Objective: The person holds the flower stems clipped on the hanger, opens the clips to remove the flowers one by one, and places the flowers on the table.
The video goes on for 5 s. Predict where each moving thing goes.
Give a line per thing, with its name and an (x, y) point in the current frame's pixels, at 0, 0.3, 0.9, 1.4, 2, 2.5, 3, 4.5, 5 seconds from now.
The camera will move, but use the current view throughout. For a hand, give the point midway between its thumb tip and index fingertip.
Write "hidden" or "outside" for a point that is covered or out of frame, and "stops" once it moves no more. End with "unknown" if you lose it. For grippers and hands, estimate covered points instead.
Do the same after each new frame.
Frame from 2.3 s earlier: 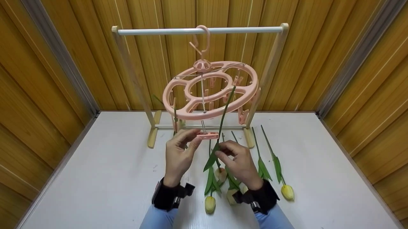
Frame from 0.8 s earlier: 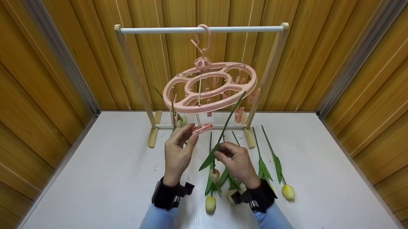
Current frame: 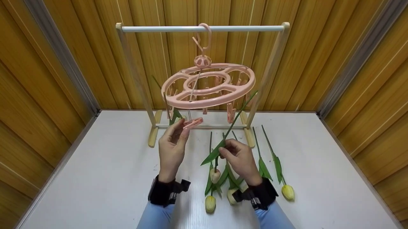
cream artificial tulip: (222, 144) (221, 144) (215, 147) (209, 151) (199, 155) (193, 160) (189, 166) (189, 171) (189, 171)
left hand: (190, 126) (187, 125) (181, 126) (180, 127) (177, 128) (176, 129) (177, 129) (176, 130) (173, 128)
right hand: (222, 151) (221, 152) (217, 155) (211, 159) (202, 162) (196, 168) (193, 173) (199, 169) (213, 167)

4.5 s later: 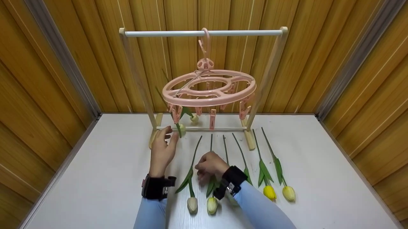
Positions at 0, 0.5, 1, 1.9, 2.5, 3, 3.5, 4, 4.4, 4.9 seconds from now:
pale white artificial tulip: (177, 123) (177, 123) (177, 123) (177, 123) (180, 126) (183, 129) (190, 139) (196, 143) (198, 145) (201, 144)
left hand: (177, 132) (174, 131) (172, 130) (173, 112) (175, 111) (178, 117) (189, 125) (199, 136) (206, 137) (212, 137)
right hand: (200, 171) (214, 169) (222, 170) (225, 155) (221, 156) (220, 156) (220, 156) (220, 155) (222, 154) (225, 149)

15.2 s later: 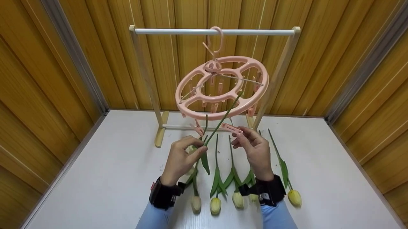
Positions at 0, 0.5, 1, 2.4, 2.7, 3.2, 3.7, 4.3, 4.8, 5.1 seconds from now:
pale white artificial tulip: (205, 145) (201, 145) (193, 145) (175, 142) (173, 142) (170, 144) (169, 146) (167, 149) (168, 152) (170, 154)
left hand: (210, 150) (207, 149) (199, 148) (181, 143) (177, 144) (173, 145) (173, 149) (170, 153) (171, 156) (172, 158)
right hand: (241, 133) (241, 135) (243, 139) (241, 144) (238, 145) (234, 147) (233, 148) (233, 148) (232, 148) (229, 149)

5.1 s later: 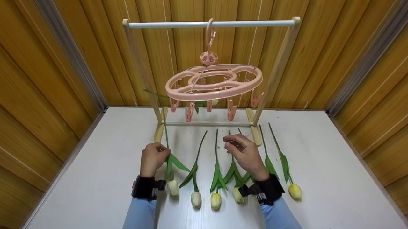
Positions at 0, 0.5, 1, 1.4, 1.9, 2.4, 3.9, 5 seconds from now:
pale white artificial tulip: (169, 151) (171, 154) (172, 158) (174, 160) (174, 163) (175, 166) stops
left hand: (172, 154) (174, 156) (176, 160) (177, 163) (176, 165) (178, 166) (176, 149) (173, 106)
right hand: (228, 144) (217, 150) (215, 152) (215, 153) (214, 153) (214, 154) (218, 152) (220, 145)

